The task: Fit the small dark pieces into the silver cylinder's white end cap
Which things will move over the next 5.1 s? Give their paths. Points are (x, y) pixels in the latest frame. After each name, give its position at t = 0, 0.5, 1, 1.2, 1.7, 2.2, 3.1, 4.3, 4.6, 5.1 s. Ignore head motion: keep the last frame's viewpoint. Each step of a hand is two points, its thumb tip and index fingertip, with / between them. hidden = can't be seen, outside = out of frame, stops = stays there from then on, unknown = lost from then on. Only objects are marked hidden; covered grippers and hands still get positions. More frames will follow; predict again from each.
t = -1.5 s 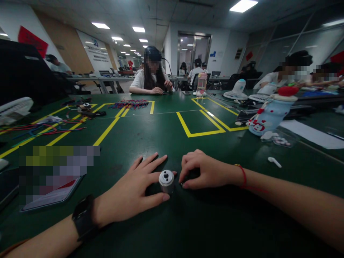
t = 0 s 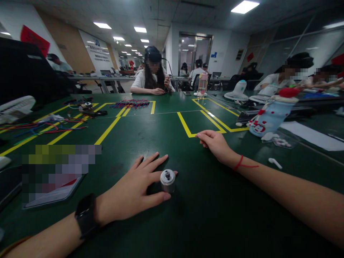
small dark metal ring piece: (168, 175) (168, 175) (178, 172) (180, 181) (184, 183) (184, 183) (165, 174) (167, 175) (167, 175) (183, 178)
left hand: (167, 195)/(176, 173) (167, 195)/(175, 175) (166, 196)/(172, 180) (166, 195)/(173, 177) (167, 195)/(175, 174) unknown
right hand: (197, 134)/(196, 138) (182, 157)/(180, 156) (181, 174)/(178, 171) (185, 185)/(181, 182) (187, 183)/(181, 178) (198, 135)/(196, 138) (167, 179)/(163, 175) (175, 172)/(171, 160) (171, 171)/(169, 170) (186, 183)/(182, 179)

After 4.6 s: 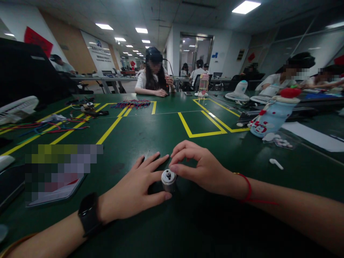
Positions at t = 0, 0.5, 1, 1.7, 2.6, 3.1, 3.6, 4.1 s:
small dark metal ring piece: (168, 175) (184, 178) (184, 184) (184, 184) (169, 172) stops
right hand: (172, 170)/(170, 169) (187, 182)/(183, 179) (189, 172)/(183, 167) (191, 181)/(185, 171) (174, 175)/(171, 172) (195, 135)/(195, 141) (193, 139)/(193, 144) (171, 173)/(168, 172)

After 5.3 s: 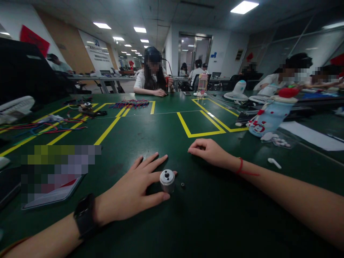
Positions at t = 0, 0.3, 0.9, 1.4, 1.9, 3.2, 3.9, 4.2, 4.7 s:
small dark metal ring piece: (183, 185) (183, 185) (167, 170) (183, 186) (183, 186) (183, 186) (183, 186) (183, 186) (165, 172)
right hand: (189, 150)/(189, 152) (189, 190)/(183, 179) (168, 173)/(167, 170) (192, 139)/(192, 143) (191, 142)/(192, 146) (185, 175)/(180, 169) (191, 147)/(189, 145) (187, 196)/(181, 186) (166, 177)/(164, 173)

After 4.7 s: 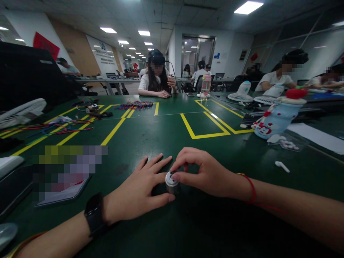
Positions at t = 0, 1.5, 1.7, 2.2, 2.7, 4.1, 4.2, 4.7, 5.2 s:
small dark metal ring piece: (171, 174) (173, 177) (173, 177) (175, 169) (186, 184) (171, 174) stops
right hand: (173, 179)/(171, 175) outside/(213, 251) (185, 188)/(178, 165) (178, 169)/(179, 170) (189, 186)/(187, 185) (176, 177)/(174, 174) stops

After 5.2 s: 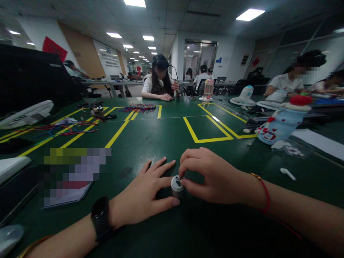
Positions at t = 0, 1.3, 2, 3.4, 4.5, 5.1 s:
small dark metal ring piece: (180, 180) (178, 182) (196, 189) (182, 178) (180, 181) (181, 176)
left hand: (177, 203)/(184, 180) (178, 204)/(184, 181) (179, 201)/(183, 187) stops
right hand: (183, 184)/(182, 180) (181, 187)/(178, 183) (200, 193)/(192, 185) (186, 184)/(185, 179) (211, 139)/(210, 142) (186, 177)/(184, 176)

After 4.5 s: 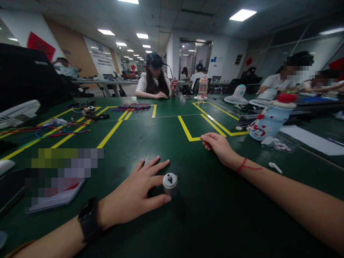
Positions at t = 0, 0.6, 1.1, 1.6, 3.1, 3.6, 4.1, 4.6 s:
small dark metal ring piece: (170, 178) (169, 172) (184, 188) (169, 178) (169, 178) (169, 178) (169, 178) (172, 169)
right hand: (201, 137)/(200, 140) (172, 173)/(171, 172) (187, 193)/(184, 188) (197, 145)/(195, 146) (189, 150)/(190, 154) (197, 141)/(196, 145) (188, 157)/(188, 158) (175, 171)/(173, 170)

